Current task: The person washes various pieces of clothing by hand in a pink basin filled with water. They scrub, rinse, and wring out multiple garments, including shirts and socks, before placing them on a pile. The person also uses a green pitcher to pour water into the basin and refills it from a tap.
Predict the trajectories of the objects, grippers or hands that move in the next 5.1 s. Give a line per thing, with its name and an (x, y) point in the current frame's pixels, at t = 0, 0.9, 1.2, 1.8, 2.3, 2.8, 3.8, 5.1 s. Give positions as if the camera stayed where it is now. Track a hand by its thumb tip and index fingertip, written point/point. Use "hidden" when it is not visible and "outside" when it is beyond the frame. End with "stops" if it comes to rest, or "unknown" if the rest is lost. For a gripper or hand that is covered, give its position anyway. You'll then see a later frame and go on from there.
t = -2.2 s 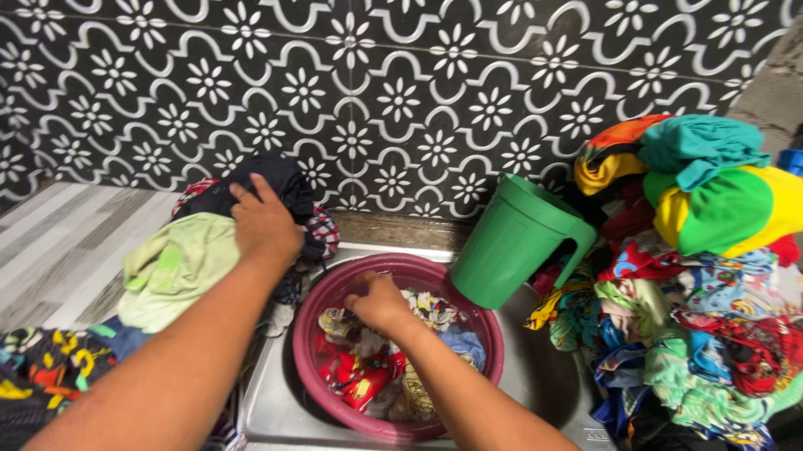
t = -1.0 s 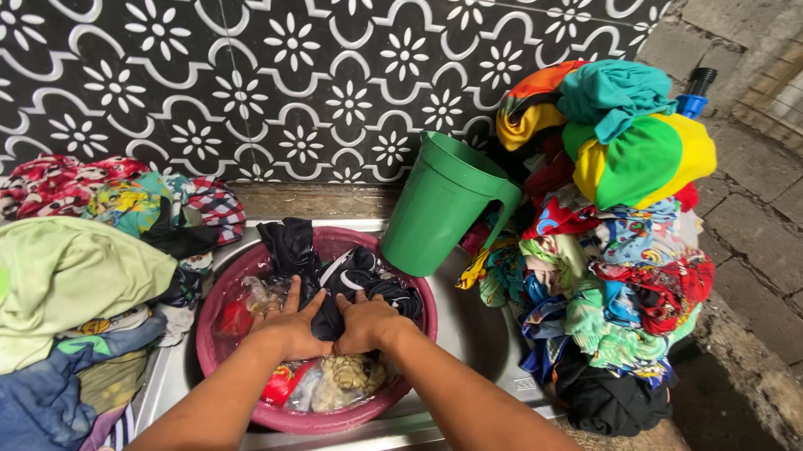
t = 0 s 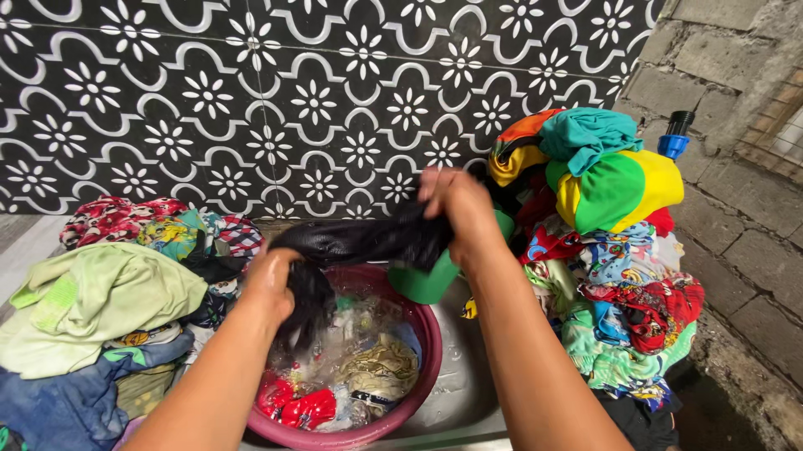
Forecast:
black garment with drawstring: (351, 244) (290, 237) (261, 239) (241, 268) (54, 188) outside outside outside
light green garment: (100, 301) (100, 301) (100, 301) (100, 301) (100, 301) (100, 301) (285, 335) (339, 356)
navy shorts with green stripes: (69, 401) (69, 401) (69, 401) (69, 401) (69, 401) (69, 401) (69, 401) (224, 343)
left hand: (298, 252)/(296, 230) (189, 247)/(288, 232) (217, 171)/(268, 184) (251, 230)/(283, 248) outside/(31, 169) outside (238, 283)/(228, 284) (170, 216)/(204, 248)
right hand: (431, 184)/(421, 168) (353, 202)/(308, 191) (330, 227)/(279, 249) (248, 217)/(248, 222) (104, 99)/(142, 137) (63, 241)/(85, 239) (374, 269)/(390, 273) (269, 336)/(259, 314)

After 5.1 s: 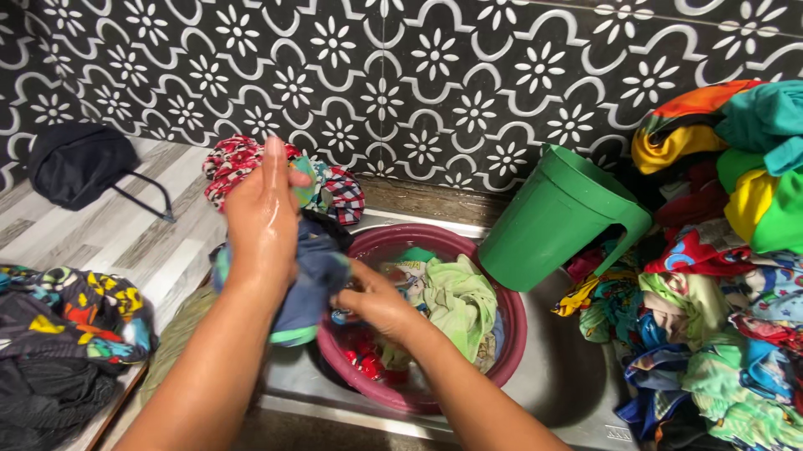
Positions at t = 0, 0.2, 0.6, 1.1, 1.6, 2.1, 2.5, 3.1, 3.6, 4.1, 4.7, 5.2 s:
navy shorts with green stripes: (305, 286) (379, 262) (427, 261) (400, 256) (395, 224) (424, 260) (437, 269) (402, 247) (411, 167) (360, 201) (361, 197) (269, 198)
left hand: (272, 150)/(298, 188) (296, 157)/(327, 188) (409, 280)/(406, 277) (395, 286)/(385, 274) (376, 138)/(382, 155) (388, 268)/(374, 264) (434, 289)/(387, 223) (388, 196)/(390, 175) (331, 153)/(383, 151) (299, 131)/(313, 141) (314, 135)/(337, 146) (260, 166)/(298, 174)
right hand: (346, 286)/(339, 262) (436, 227)/(427, 216) (429, 259)/(438, 257) (412, 273)/(420, 261) (416, 300)/(430, 292) (449, 224)/(458, 212) (444, 225)/(435, 237) (465, 272)/(466, 265) (431, 166)/(420, 156) (352, 238)/(377, 185) (403, 164)/(375, 167) (284, 144)/(278, 158)

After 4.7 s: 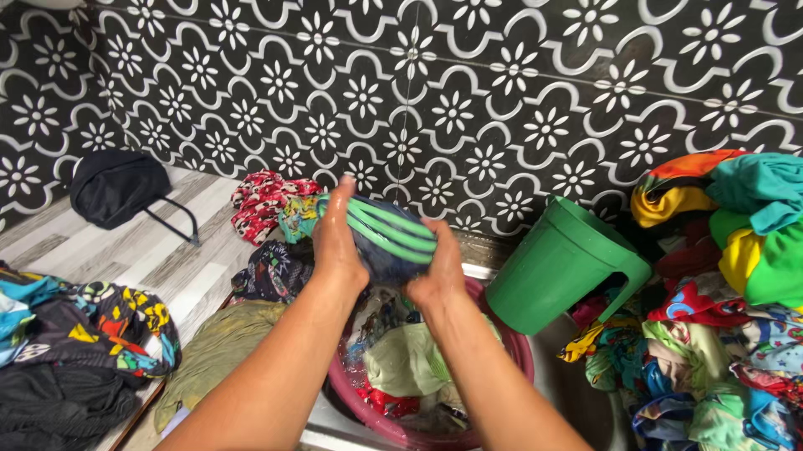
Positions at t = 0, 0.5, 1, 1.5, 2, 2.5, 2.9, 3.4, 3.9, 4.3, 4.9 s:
navy shorts with green stripes: (389, 241) (222, 222) outside outside (179, 211) stops
red and white patterned garment: (261, 204) (261, 204) (261, 204) (254, 198) (274, 199) (455, 303) (432, 316) (421, 322) (421, 327) (441, 281) (451, 288)
teal floral and black clothes bunch: (299, 219) (299, 219) (299, 219) (299, 219) (320, 249) (380, 273) stops
left hand: (345, 184)/(363, 194) (289, 208)/(323, 216) (6, 156)/outside (79, 220)/(34, 247) (227, 191)/(234, 198) (415, 264)/(409, 289) (429, 341)/(406, 328) (391, 297)/(395, 301) (416, 364)/(400, 328) (450, 337)/(402, 271) (421, 248)/(433, 236)
right hand: (423, 213)/(396, 214) (318, 190)/(310, 202) (125, 173)/(122, 202) (249, 241)/(250, 213) (303, 185)/(303, 185) (466, 226)/(455, 238) (441, 346)/(447, 334) (460, 316)/(454, 318) (436, 348)/(458, 301) (469, 243)/(472, 236) (482, 280)/(426, 285)

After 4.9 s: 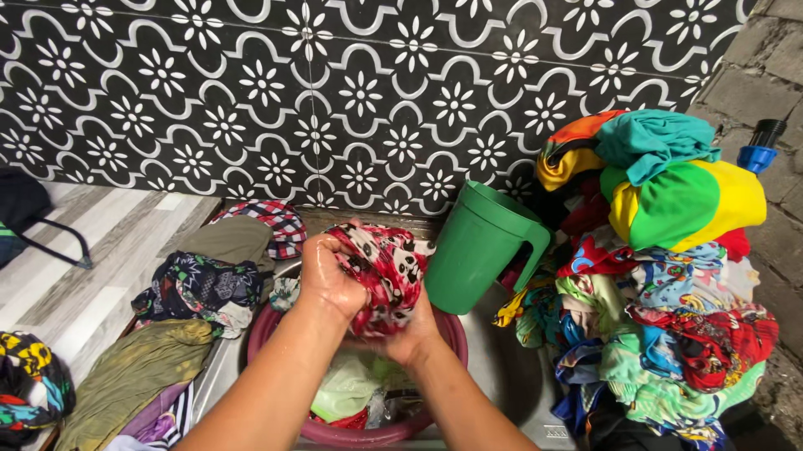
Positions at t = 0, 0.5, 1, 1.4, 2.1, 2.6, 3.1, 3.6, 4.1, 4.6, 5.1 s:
red and white patterned garment: (380, 276) (345, 245) (343, 229) (334, 255) (194, 222) outside outside outside outside outside hidden
grey-green shirt and dark floral garment bunch: (211, 273) (211, 273) (211, 273) (211, 273) (211, 273) (211, 273) (222, 301) (329, 309) (342, 315) (327, 308) (324, 318)
red, white and navy plaid garment: (276, 225) (276, 225) (276, 225) (276, 225) (276, 225) (276, 225) (276, 225) (276, 225) (265, 226) (274, 228) (261, 236)
left hand: (343, 239)/(354, 225) (262, 236)/(339, 225) (293, 192)/(315, 196) (328, 209)/(358, 246) (130, 192)/(140, 210) outside (178, 225)/(172, 236) (265, 278)/(251, 275) (275, 255)/(268, 247) (265, 253)/(278, 250) (233, 229)/(242, 226)
right hand: (409, 263)/(354, 276) (391, 203)/(378, 204) (374, 187)/(364, 187) (330, 205)/(329, 213) (192, 195)/(175, 210) outside/(16, 214) (190, 284)/(221, 242) (397, 283)/(407, 272) (371, 353)/(383, 346) (367, 325)/(377, 312) (360, 290)/(383, 278)

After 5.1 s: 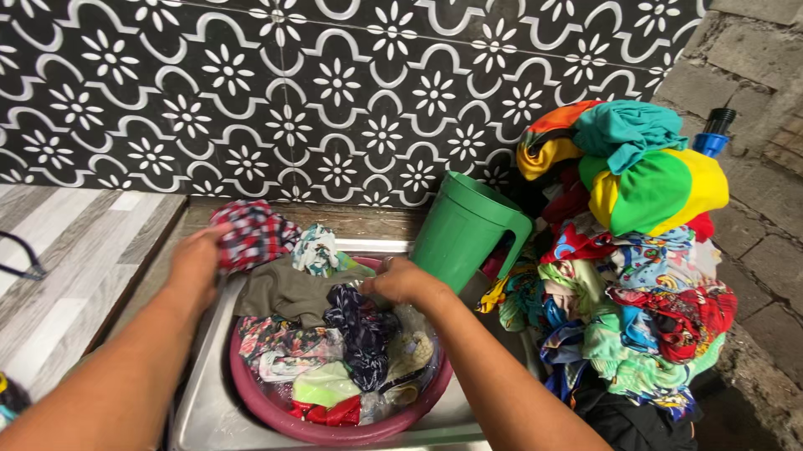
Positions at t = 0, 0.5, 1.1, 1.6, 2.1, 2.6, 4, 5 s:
grey-green shirt and dark floral garment bunch: (320, 316) (276, 296) stops
red, white and navy plaid garment: (255, 234) (323, 218) (401, 257) (383, 309) (387, 315) (382, 301) (370, 269) (339, 260)
left hand: (225, 228)/(233, 224) (267, 152)/(295, 148) (307, 236)/(304, 231) (366, 294)/(342, 268) (368, 294)/(347, 275) (366, 294)/(347, 267) (376, 254)/(359, 187) (301, 240)/(341, 240)
right hand: (360, 286)/(381, 273) (371, 226)/(378, 220) (472, 176)/(469, 182) (377, 317)/(386, 290) (381, 307)/(386, 299) (376, 313)/(388, 301) (398, 246)/(369, 281) (331, 216)/(337, 222)

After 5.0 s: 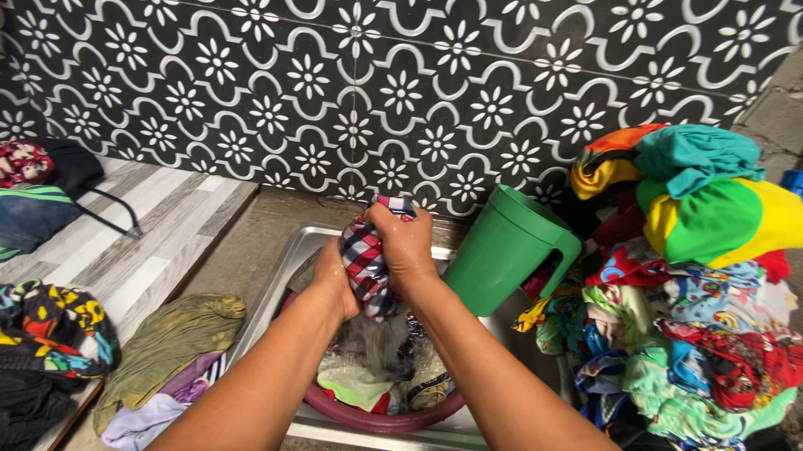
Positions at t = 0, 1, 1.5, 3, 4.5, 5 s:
red, white and navy plaid garment: (373, 254) (36, 150) outside hidden hidden hidden
olive, purple and lavender clothes bunch: (169, 363) (169, 363) (169, 363) (379, 342) (417, 298) (400, 281)
left hand: (341, 233)/(376, 238) outside (37, 190)/(2, 197) (372, 304)/(341, 313) (423, 194)/(422, 222) (343, 238)/(361, 264)
right hand: (371, 213)/(375, 219) (78, 128)/(75, 141) (134, 231)/(132, 243) (403, 310)/(420, 311) (412, 266)/(403, 258) (479, 186)/(455, 192)

